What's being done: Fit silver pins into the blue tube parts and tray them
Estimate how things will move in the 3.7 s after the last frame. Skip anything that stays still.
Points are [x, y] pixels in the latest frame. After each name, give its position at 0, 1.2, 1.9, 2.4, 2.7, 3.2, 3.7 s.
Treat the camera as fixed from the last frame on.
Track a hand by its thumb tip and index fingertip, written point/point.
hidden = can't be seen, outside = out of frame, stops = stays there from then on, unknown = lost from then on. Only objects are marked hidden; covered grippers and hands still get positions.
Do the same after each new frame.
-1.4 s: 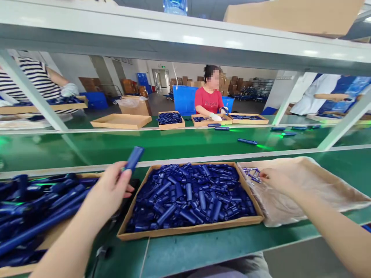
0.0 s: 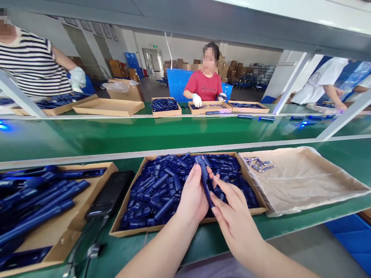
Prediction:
blue tube housing: [205, 179] [217, 194] [211, 190] [213, 193] [204, 177] [206, 173] [215, 172]
small silver and blue pin: hidden hidden [208, 193] [203, 191] [201, 190] [203, 184] [212, 184]
small silver and blue pin: hidden hidden hidden [209, 202] [205, 187] [207, 184] [217, 184]
left hand: [199, 164]/[205, 166] [222, 179]/[224, 175] [215, 175]/[218, 178] [219, 177]/[220, 173] [202, 164]/[207, 169] [207, 167]/[209, 171] [213, 169]/[217, 166]
right hand: [217, 211]/[206, 197] [225, 210]/[214, 203] [259, 168]/[257, 169] [223, 208]/[213, 202] [237, 184]/[224, 176] [226, 193]/[224, 192] [234, 184]/[228, 181]

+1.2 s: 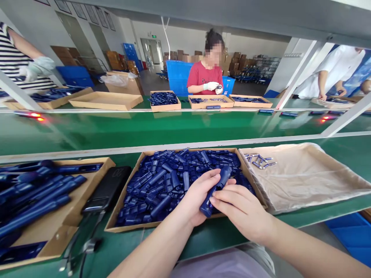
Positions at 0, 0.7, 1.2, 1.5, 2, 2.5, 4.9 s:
blue tube housing: [216, 190] [210, 186] [212, 189] [203, 173] [205, 169] [214, 168] [215, 144]
small silver and blue pin: hidden [206, 190] [201, 188] [198, 187] [201, 181] [210, 182] hidden
small silver and blue pin: hidden hidden [207, 200] [203, 185] [205, 181] [215, 182] hidden
left hand: [221, 176]/[224, 172] [213, 172]/[217, 176] [217, 175]/[219, 170] [200, 161]/[205, 166] [205, 164]/[207, 168] [211, 166]/[216, 163] [8, 219]/[31, 216]
right hand: [223, 209]/[212, 202] [259, 165]/[258, 165] [221, 207]/[211, 200] [236, 182]/[223, 173] [225, 190]/[222, 189] [234, 182]/[227, 179] unknown

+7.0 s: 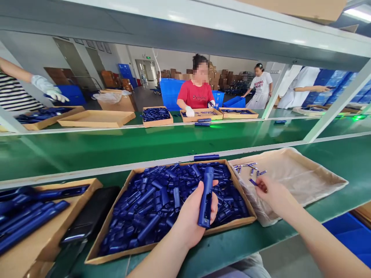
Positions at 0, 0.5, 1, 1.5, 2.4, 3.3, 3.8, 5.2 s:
blue tube housing: [206, 197] [212, 194] [211, 191] [217, 182] [192, 184] [199, 183] [194, 182] [191, 180]
plastic-lined tray of silver pins: [287, 181] [287, 181] [287, 181] [287, 181] [287, 181] [287, 181] [287, 181] [277, 174]
small silver and blue pin: [253, 182] [222, 207] hidden hidden [211, 204] [208, 193] [200, 196] hidden
left hand: [204, 182]/[218, 183] [207, 184]/[213, 177] [207, 185]/[213, 177] [214, 190]/[214, 172] [186, 172]/[193, 169] [196, 177]/[202, 170] [191, 177]/[197, 169] [188, 177]/[193, 173]
right hand: [256, 189]/[255, 188] [229, 213]/[223, 208] [228, 217]/[218, 203] [203, 199]/[199, 197] [208, 206]/[206, 191] [214, 197]/[209, 196] [206, 206]/[200, 190] [270, 204]/[269, 210]

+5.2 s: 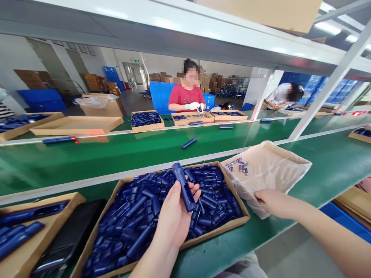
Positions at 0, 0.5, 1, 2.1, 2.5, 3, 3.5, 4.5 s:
blue tube housing: [184, 186] [194, 192] [200, 197] [199, 205] [201, 207] [205, 213] [207, 211] [199, 194]
plastic-lined tray of silver pins: [267, 174] [269, 175] hidden [255, 163] [257, 165] [243, 160] [243, 160] [283, 188]
left hand: [180, 184]/[186, 179] [191, 184]/[202, 182] [199, 187]/[208, 191] [202, 193]/[208, 190] [203, 193]/[209, 193] [207, 195]/[210, 193] [209, 196]/[211, 196] [204, 198]/[206, 191]
right hand: [263, 204]/[262, 209] [243, 175]/[248, 177] unknown

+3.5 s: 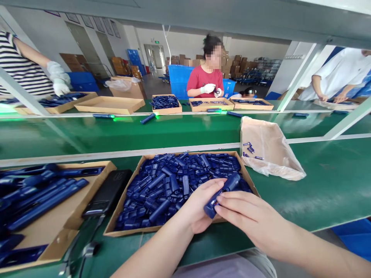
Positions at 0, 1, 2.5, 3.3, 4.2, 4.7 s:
blue tube housing: [222, 195] [215, 178] [219, 199] [214, 176] [216, 178] [228, 181]
plastic-lined tray of silver pins: [270, 148] [313, 188] [307, 195] stops
small blue cover: hidden hidden hidden hidden [243, 173] [230, 201]
left hand: [225, 182]/[227, 182] [219, 183]/[221, 177] [225, 190]/[235, 182] [215, 176]/[215, 171] [221, 181]/[221, 184] [227, 181]/[232, 175]
right hand: [236, 219]/[215, 209] [267, 204]/[273, 212] [231, 193]/[226, 198] [226, 192]/[225, 187] [243, 174]/[239, 170] [237, 191]/[233, 188]

